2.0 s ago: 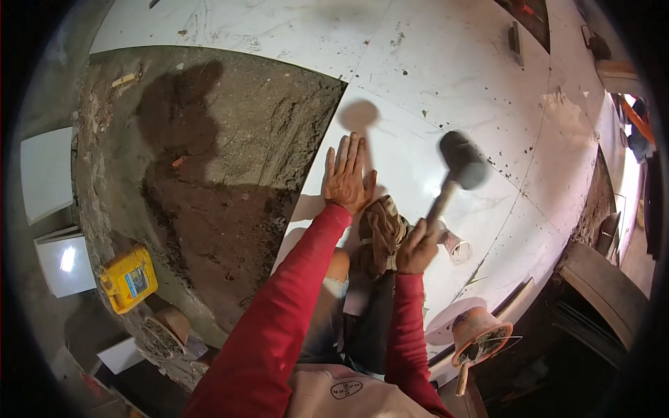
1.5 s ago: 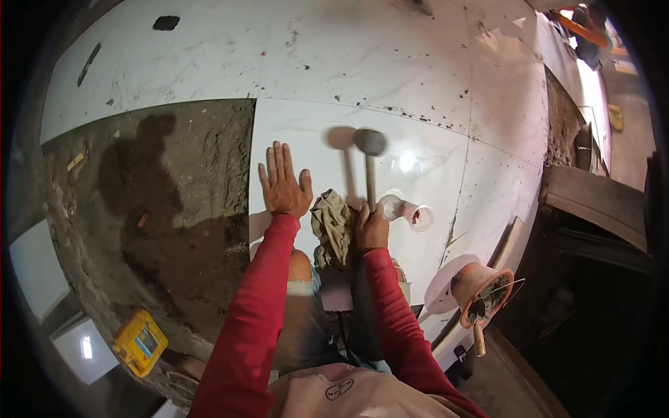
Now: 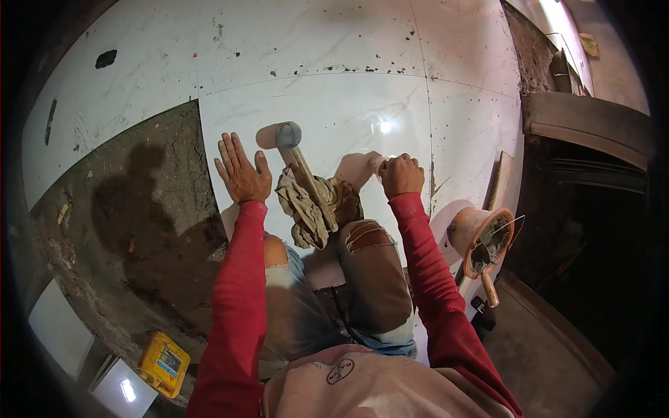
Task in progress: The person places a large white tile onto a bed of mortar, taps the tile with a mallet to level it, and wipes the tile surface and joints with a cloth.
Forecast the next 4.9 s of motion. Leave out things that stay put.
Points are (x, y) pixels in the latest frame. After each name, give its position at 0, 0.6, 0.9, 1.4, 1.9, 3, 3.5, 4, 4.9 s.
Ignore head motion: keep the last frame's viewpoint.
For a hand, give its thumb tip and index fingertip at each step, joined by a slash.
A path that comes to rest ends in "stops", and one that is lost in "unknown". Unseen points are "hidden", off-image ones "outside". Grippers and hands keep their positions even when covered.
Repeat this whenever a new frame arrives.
rubber mallet with wooden handle: (300, 164) (300, 164) (300, 164) (300, 164) (300, 164) (279, 87) (312, 116) (317, 124) (317, 124)
small red tile spacer: hidden (426, 139) (425, 77) (418, 76) (419, 75) hidden hidden hidden hidden
right hand: (386, 165)/(389, 169) (426, 142)/(425, 139) (428, 80)/(428, 77) (422, 78)/(421, 77) (420, 76)/(421, 74) (292, 98)/(303, 99) (331, 118)/(324, 103) (389, 176)/(393, 173) (387, 166)/(389, 167)

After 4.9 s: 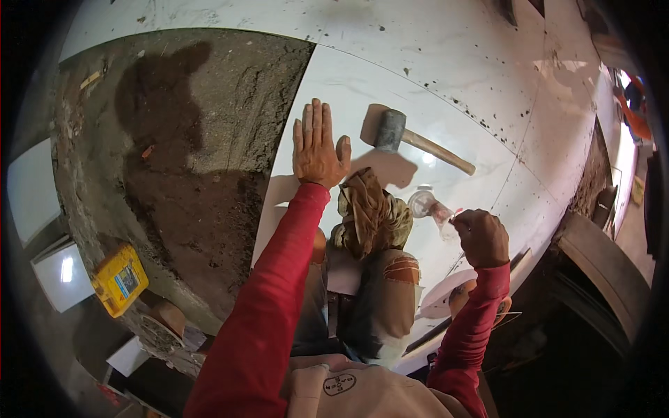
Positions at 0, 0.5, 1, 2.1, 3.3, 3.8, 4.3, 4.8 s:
rubber mallet with wooden handle: (416, 141) (416, 141) (416, 141) (416, 141) (416, 141) (422, 111) (455, 126) (401, 122)
small red tile spacer: (455, 216) (402, 179) (392, 114) (343, 47) stops
left hand: (345, 138)/(323, 104) (346, 138)/(325, 104) (345, 140)/(324, 105) (349, 140)/(327, 107) (348, 139)/(328, 105) (347, 131)/(329, 99) (337, 123)/(321, 94) (338, 115)/(321, 87)
right hand: (459, 221)/(459, 222) (414, 183)/(415, 174) (402, 124)/(401, 118) (352, 46)/(354, 45) (387, 69)/(387, 54) (439, 130)/(448, 128) (419, 175)/(422, 173) (399, 156)/(409, 162)

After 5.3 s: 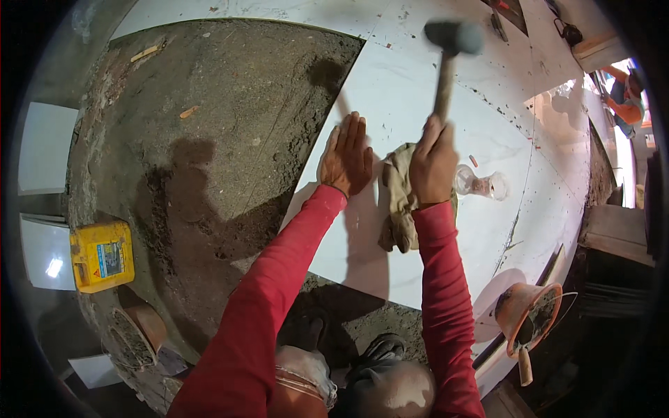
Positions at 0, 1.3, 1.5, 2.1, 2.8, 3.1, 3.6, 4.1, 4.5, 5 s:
rubber mallet with wooden handle: (446, 73) (462, 235) (446, 258) (497, 264) (501, 269) (484, 301) (523, 234) (509, 211) (499, 210) (477, 208)
small red tile spacer: (473, 161) (473, 161) (473, 161) (473, 161) (473, 161) (473, 161) (473, 161) (471, 162) (508, 136) (533, 158)
left hand: (368, 149)/(360, 118) (402, 173)/(404, 148) (393, 176)/(396, 150) (440, 233)/(451, 193) (440, 253)/(461, 202) (437, 261)/(461, 206) (435, 258)/(458, 206) (455, 161)/(461, 156) (494, 137)/(493, 135) (526, 154)/(526, 153)
right hand: (427, 131)/(426, 136) (445, 211)/(457, 202) (442, 273)/(457, 271) (479, 284)/(480, 288) (482, 279)/(484, 278) (468, 300)/(466, 303) (501, 254)/(500, 255) (503, 232)/(501, 237) (491, 230)/(493, 235) (477, 229)/(475, 231)

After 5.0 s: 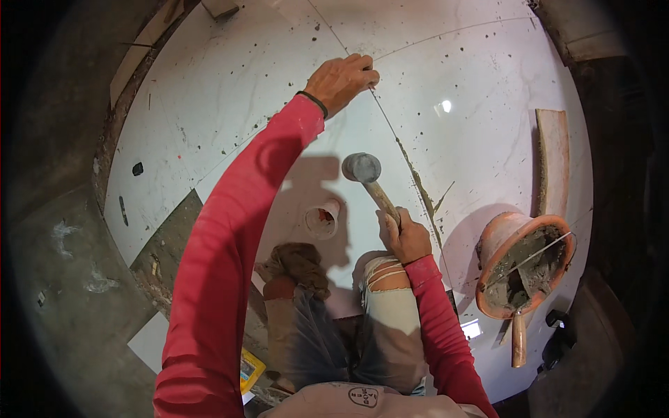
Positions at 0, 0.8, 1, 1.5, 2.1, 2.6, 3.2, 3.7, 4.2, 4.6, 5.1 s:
rubber mallet with wooden handle: (376, 192) (383, 187) (383, 187) (371, 194) (360, 202) stops
small red tile spacer: (247, 253) (247, 253) (247, 253) (247, 253) (247, 253) (247, 253) (247, 253) (247, 253) (247, 253) (246, 245) (341, 259)
left hand: (368, 83)/(368, 81) (361, 79)/(366, 80) (363, 78)/(367, 79) (365, 81)/(365, 79) (340, 96)/(340, 89) (278, 170)/(270, 161) (282, 170)/(271, 159) (286, 181)/(272, 167) (294, 193)/(278, 176) (292, 188)/(278, 176) (279, 188)/(269, 174)
right hand: (385, 218)/(394, 211) (388, 212)/(396, 213) (388, 213)/(396, 213) (390, 205)/(396, 196) (382, 89)/(384, 90) (377, 79)/(381, 80) (382, 81)/(388, 81) (379, 75)/(391, 73) (319, 265)/(316, 250) (256, 247)/(256, 242) (388, 276)/(387, 268)

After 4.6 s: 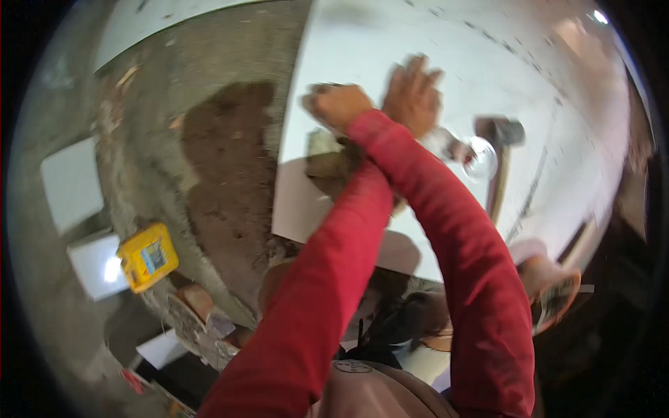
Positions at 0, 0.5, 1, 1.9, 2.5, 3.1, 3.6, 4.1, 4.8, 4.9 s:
rubber mallet with wooden handle: (501, 162) (501, 162) (501, 162) (501, 162) (501, 162) (515, 226) (490, 274) (490, 271) (475, 291) (469, 274)
small red tile spacer: (309, 102) (416, 197) (481, 269) (485, 261) hidden hidden hidden hidden hidden hidden
left hand: (436, 95)/(438, 73) (423, 82)/(421, 62) (389, 204)/(407, 191) (406, 254)/(422, 249) (401, 227)/(422, 211) (400, 214)/(421, 184) (434, 207)/(450, 181) (435, 207)/(449, 181) (437, 200)/(450, 176) (438, 202)/(450, 179)
right hand: (317, 114)/(319, 109) (466, 245)/(473, 237) (484, 263)/(484, 262) (484, 258)/(486, 258) (492, 243)/(497, 245) (480, 239)/(480, 240) (451, 289)/(456, 290) (451, 285)/(458, 286) (450, 289)/(455, 287) (447, 280)/(452, 281)

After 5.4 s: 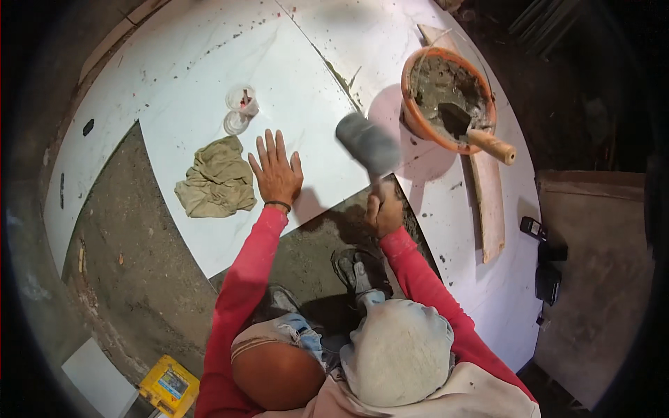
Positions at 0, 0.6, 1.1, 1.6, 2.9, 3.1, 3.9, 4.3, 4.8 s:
rubber mallet with wooden handle: (374, 167) (366, 170) (345, 150) (352, 159) (379, 165) (360, 169) (317, 183) stops
left hand: (294, 157)/(278, 133) (292, 155)/(277, 132) (289, 155)/(274, 133) (291, 181)/(277, 156) unknown
right hand: (363, 190)/(371, 189) (360, 196)/(370, 192) (353, 200)/(364, 195) (359, 195)/(369, 192) (374, 208)/(381, 203) (370, 212)/(378, 209) (396, 190)/(403, 185) (419, 185)/(423, 184) (346, 214)/(356, 200)

